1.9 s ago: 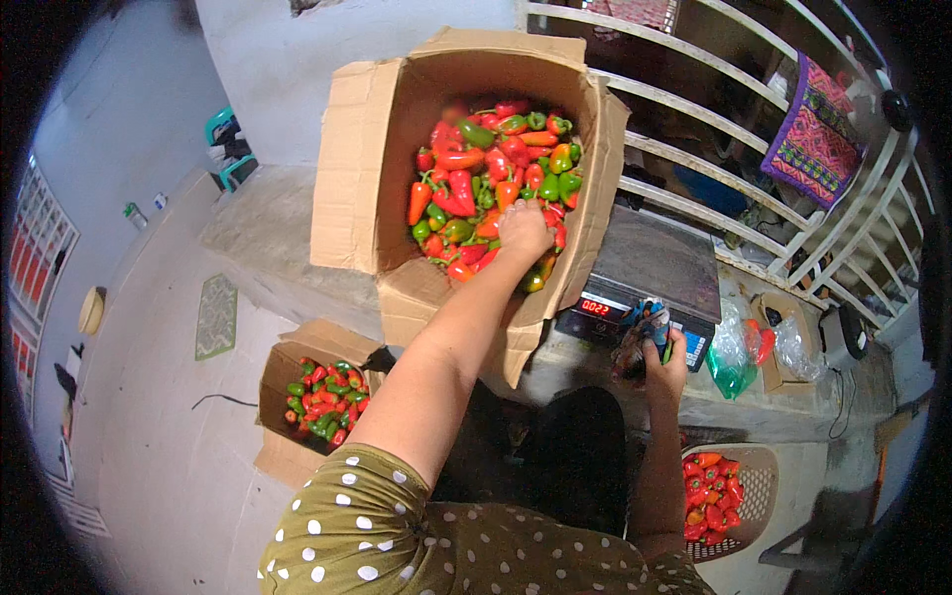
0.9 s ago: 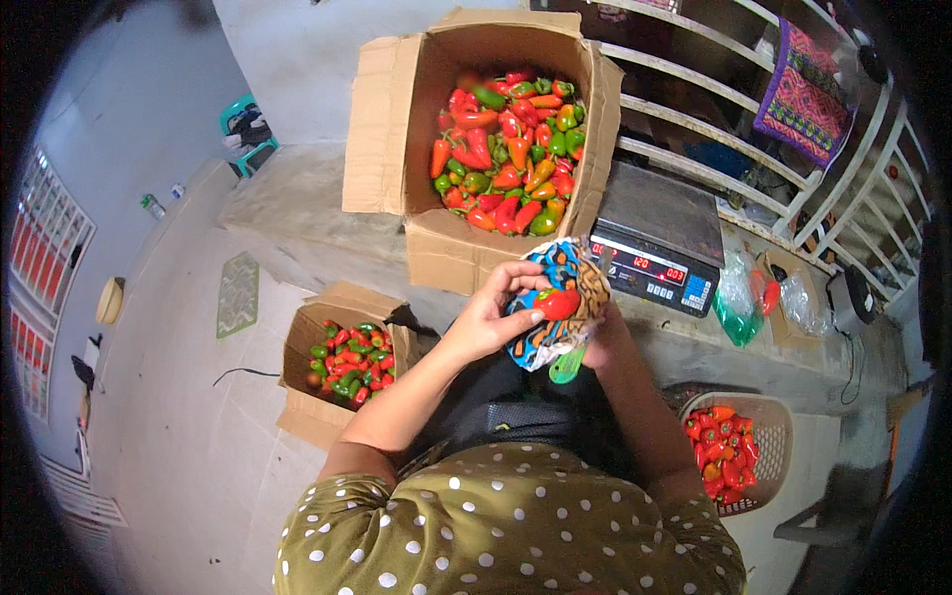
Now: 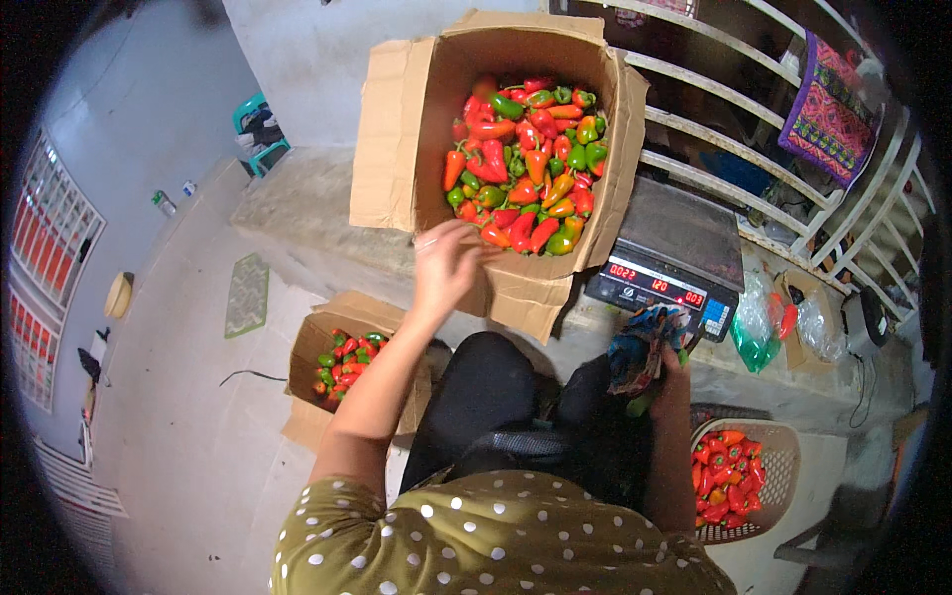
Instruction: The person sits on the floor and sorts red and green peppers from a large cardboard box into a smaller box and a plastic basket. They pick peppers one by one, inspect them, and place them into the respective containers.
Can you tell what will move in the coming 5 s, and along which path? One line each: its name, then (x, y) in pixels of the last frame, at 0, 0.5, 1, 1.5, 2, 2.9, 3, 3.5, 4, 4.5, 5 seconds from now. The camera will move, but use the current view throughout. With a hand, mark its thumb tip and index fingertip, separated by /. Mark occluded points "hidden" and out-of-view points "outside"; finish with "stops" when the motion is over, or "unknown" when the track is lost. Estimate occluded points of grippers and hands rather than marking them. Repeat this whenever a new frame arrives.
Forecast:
colorful patterned cloth: (646, 348) (645, 367) (636, 366) (594, 353) (631, 349) (636, 344) (641, 352) (628, 346) (659, 294) (647, 227) (630, 255)
green-handled knife: (640, 402) (635, 421) (632, 419) (605, 409) (630, 409) (636, 405) (638, 412) (656, 353) (669, 291) (676, 233) (662, 237)
yellow-orange pepper: (559, 189) (559, 180) (558, 172) (455, 254) (376, 274) hidden hidden hidden hidden hidden hidden
green pepper with an orange patch: hidden hidden hidden hidden hidden hidden hidden hidden (506, 169) (506, 320) (506, 320)
left hand: (472, 249)/(470, 228) (557, 199)/(542, 196) (548, 188)/(552, 178) (468, 270)/(465, 235) (391, 280)/(382, 270) (405, 221)/(412, 223) (405, 222)/(410, 223) (498, 182)/(482, 155) (518, 183)/(502, 161) (506, 323)/(516, 290) (520, 331)/(518, 302)
right hand: (664, 345)/(658, 330) (658, 370)/(661, 355) (654, 364)/(654, 348) (618, 345)/(612, 324) (652, 347)/(649, 332) (656, 343)/(654, 328) (659, 348)/(658, 333) (643, 349)/(649, 335) (657, 309)/(674, 287) (652, 225)/(675, 207) (640, 240)/(660, 224)

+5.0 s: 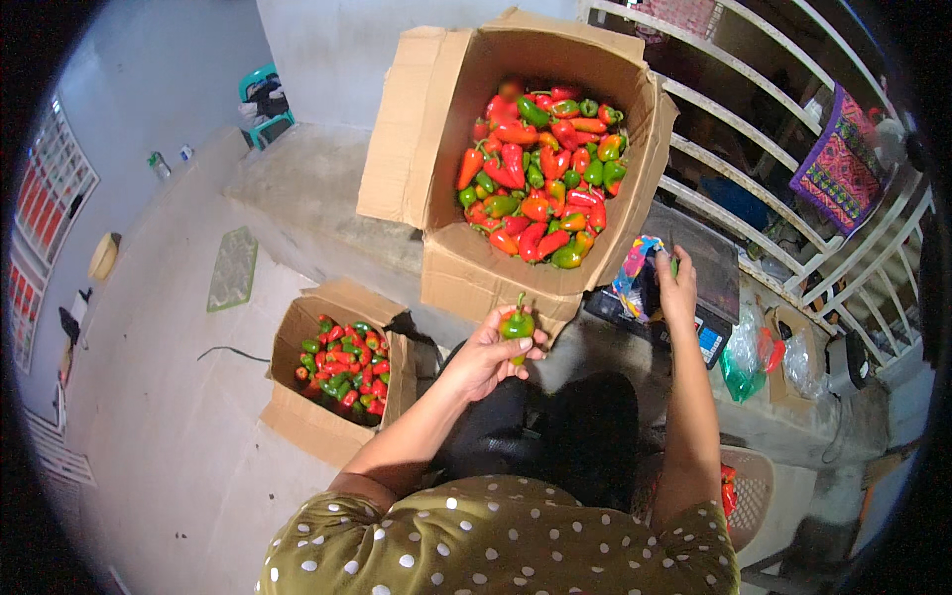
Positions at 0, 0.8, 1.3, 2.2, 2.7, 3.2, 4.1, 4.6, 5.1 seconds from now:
green-handled knife: (672, 265) (563, 345) hidden hidden (536, 355) (524, 380) hidden hidden (540, 391)
green pepper with an orange patch: (516, 330) (522, 397) (496, 309) (482, 321) hidden hidden hidden hidden hidden
slender red pepper: (553, 242) (553, 242) (553, 242) (530, 270) (523, 387) (499, 406) hidden hidden hidden
plump red-orange pepper: (535, 208) (535, 208) (535, 208) (535, 208) (535, 208) (535, 208) (528, 253) (522, 287) (517, 402)
left hand: (530, 343)/(530, 313) (531, 429)/(538, 395) (496, 294)/(502, 276) (515, 284)/(526, 283) (540, 393)/(521, 388) (505, 437)/(505, 412) (528, 217)/(537, 192) (502, 267)/(545, 269) (522, 353)/(540, 383)
right hand: (651, 265)/(671, 252) (577, 362)/(579, 333) (606, 385)/(612, 377) (603, 351)/(596, 329) (538, 372)/(544, 355) (539, 396)/(539, 369) (601, 401)/(608, 395) (606, 391)/(607, 375) (540, 402)/(544, 368)

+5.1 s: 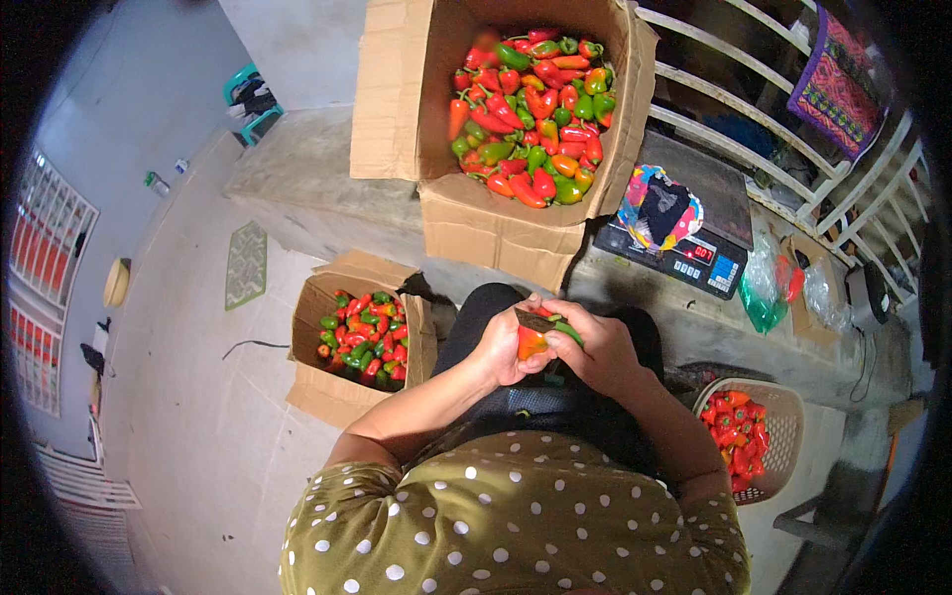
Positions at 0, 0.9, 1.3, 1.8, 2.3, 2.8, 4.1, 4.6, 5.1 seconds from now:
green-handled knife: (550, 326) (626, 323) (623, 322) (619, 321) (625, 320) (605, 303) (616, 301) (614, 325) (618, 326)
large red pepper: (525, 190) (525, 190) (525, 190) (525, 190) (534, 186) (512, 253) (478, 356) (384, 323) hidden
long orange pepper: (501, 186) (501, 186) (501, 186) (501, 186) (501, 186) (501, 186) (501, 186) (501, 186) (521, 200)
left hand: (530, 290)/(551, 319) (367, 285)/(352, 278) (564, 192)/(559, 161) (537, 189)/(539, 168) (549, 159)/(548, 156) (501, 266)/(521, 226) (501, 369)/(498, 335) (371, 285)/(345, 264) (541, 198)/(536, 188)
right hand: (552, 338)/(552, 302) (630, 334)/(634, 327) (626, 335)/(634, 330) (625, 333)/(632, 328) (628, 332)/(635, 328) (605, 323)/(609, 302) (614, 320)/(616, 314) (619, 337)/(626, 333) (621, 336)/(630, 334)

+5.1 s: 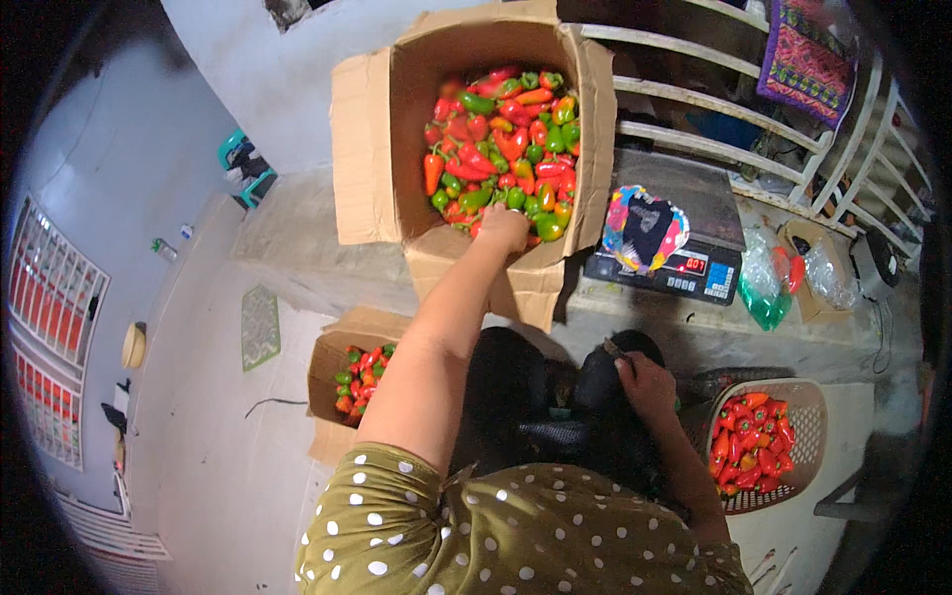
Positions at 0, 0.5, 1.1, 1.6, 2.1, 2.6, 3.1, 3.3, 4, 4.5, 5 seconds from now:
green-handled knife: (616, 353) (609, 347) (569, 359) (549, 382) (604, 330) (624, 350) (623, 354) (621, 354) (630, 360) stops
long orange pepper: (504, 250) (491, 270) (499, 350) (533, 376) (504, 399) hidden hidden hidden hidden hidden hidden
orange pepper with a green top: (524, 176) (524, 176) (524, 176) (524, 176) (524, 176) (524, 176) (524, 176) (524, 176) (521, 169) (496, 269) (434, 316)
left hand: (525, 239)/(520, 229) (462, 256)/(494, 256) (510, 355)/(515, 335) (540, 380)/(537, 363) (513, 379)/(508, 370) (414, 376)/(405, 358) (515, 441)/(522, 436) (523, 362)/(551, 337) (552, 182)/(541, 172) (477, 269)/(496, 255) (442, 323)/(434, 304)
right hand: (620, 363)/(629, 358) (616, 360)/(623, 355) (568, 374)/(569, 350) (546, 395)/(556, 372) (606, 348)/(607, 344) (625, 362)/(635, 360) (617, 366)/(633, 362) (616, 367)/(633, 363) (622, 371)/(636, 364) (620, 364)/(634, 359) (622, 361)/(637, 354)

